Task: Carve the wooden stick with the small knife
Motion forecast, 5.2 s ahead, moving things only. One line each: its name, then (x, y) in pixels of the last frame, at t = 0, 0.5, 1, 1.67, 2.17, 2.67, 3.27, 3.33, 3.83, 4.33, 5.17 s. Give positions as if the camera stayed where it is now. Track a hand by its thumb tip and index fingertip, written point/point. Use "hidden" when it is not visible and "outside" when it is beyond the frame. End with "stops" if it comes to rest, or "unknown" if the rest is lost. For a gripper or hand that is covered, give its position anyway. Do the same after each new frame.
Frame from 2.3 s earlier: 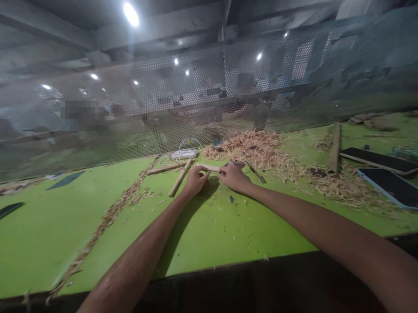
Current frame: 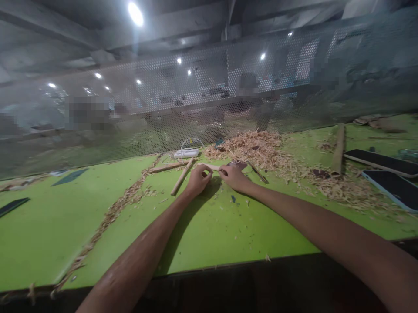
left hand: (210, 173)/(212, 174) (210, 174)/(211, 174) (212, 174)/(213, 174) (211, 174)/(213, 175) (214, 177)/(218, 177) (217, 177)/(219, 178) (219, 173)/(217, 172) (219, 173)/(218, 173) (217, 172)/(214, 175) (211, 175)/(212, 176) (213, 176)/(215, 180)

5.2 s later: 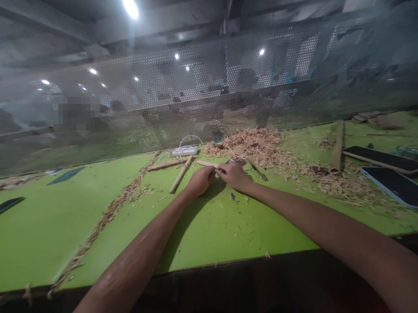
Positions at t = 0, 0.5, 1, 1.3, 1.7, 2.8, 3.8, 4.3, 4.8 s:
left hand: (213, 174)/(214, 177) (213, 175)/(213, 178) (210, 174)/(212, 174) (210, 173)/(215, 169) (212, 171)/(216, 171) (230, 175)/(231, 177) (229, 178)/(225, 179) (226, 178)/(223, 180) (228, 182)/(223, 182)
right hand: (216, 169)/(216, 172) (219, 170)/(218, 172) (218, 171)/(218, 173) (227, 164)/(224, 166) unknown

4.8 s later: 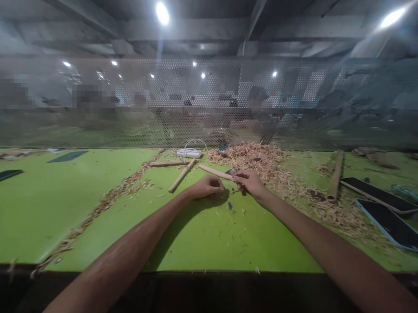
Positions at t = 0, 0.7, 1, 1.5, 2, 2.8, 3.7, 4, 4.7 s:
left hand: (226, 191)/(222, 190) (227, 187)/(225, 189) (227, 188)/(223, 189) (226, 187)/(225, 189) (225, 187)/(224, 187) (223, 180)/(226, 180) (223, 180)/(224, 181) (223, 180)/(223, 182) (220, 183)/(220, 183)
right hand: (233, 178)/(232, 178) (226, 179)/(225, 180) (225, 179)/(226, 181) (226, 182)/(223, 184) (228, 180)/(225, 183) (227, 183)/(226, 185) (226, 182)/(222, 179) (227, 182)/(222, 180) (229, 178)/(228, 180)

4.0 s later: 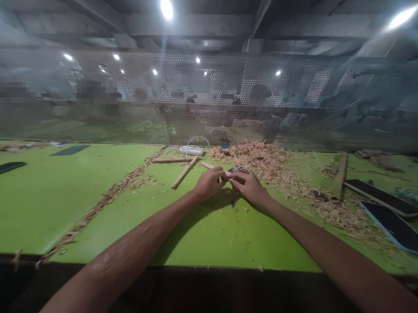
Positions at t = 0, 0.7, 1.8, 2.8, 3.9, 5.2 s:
right hand: (230, 180)/(225, 179) (233, 176)/(231, 179) (230, 182)/(230, 184) (233, 188)/(234, 188) (231, 190)/(234, 187) (229, 184)/(230, 183)

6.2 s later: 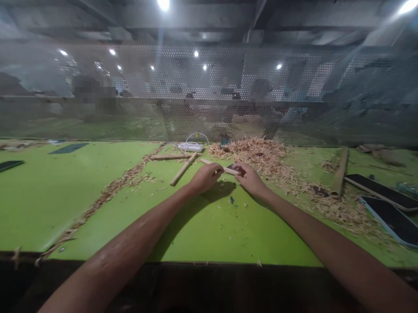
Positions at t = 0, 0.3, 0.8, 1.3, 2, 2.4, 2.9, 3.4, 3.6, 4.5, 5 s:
left hand: (222, 172)/(223, 173) (223, 173)/(225, 176) (224, 175)/(225, 177) (226, 178)/(228, 181) (227, 181)/(225, 187) (227, 182)/(223, 187) (230, 181)/(227, 185) (228, 182)/(227, 186) (228, 183)/(226, 186) (229, 178)/(225, 181) (230, 180)/(229, 184)
right hand: (233, 175)/(232, 171) (233, 169)/(231, 172) (228, 177)/(229, 180) (229, 177)/(229, 180) (230, 179)/(229, 184) (231, 179)/(232, 184) (231, 175)/(234, 180) (230, 179)/(230, 181) (228, 179)/(231, 182) (242, 165)/(245, 171) (230, 177)/(229, 178)

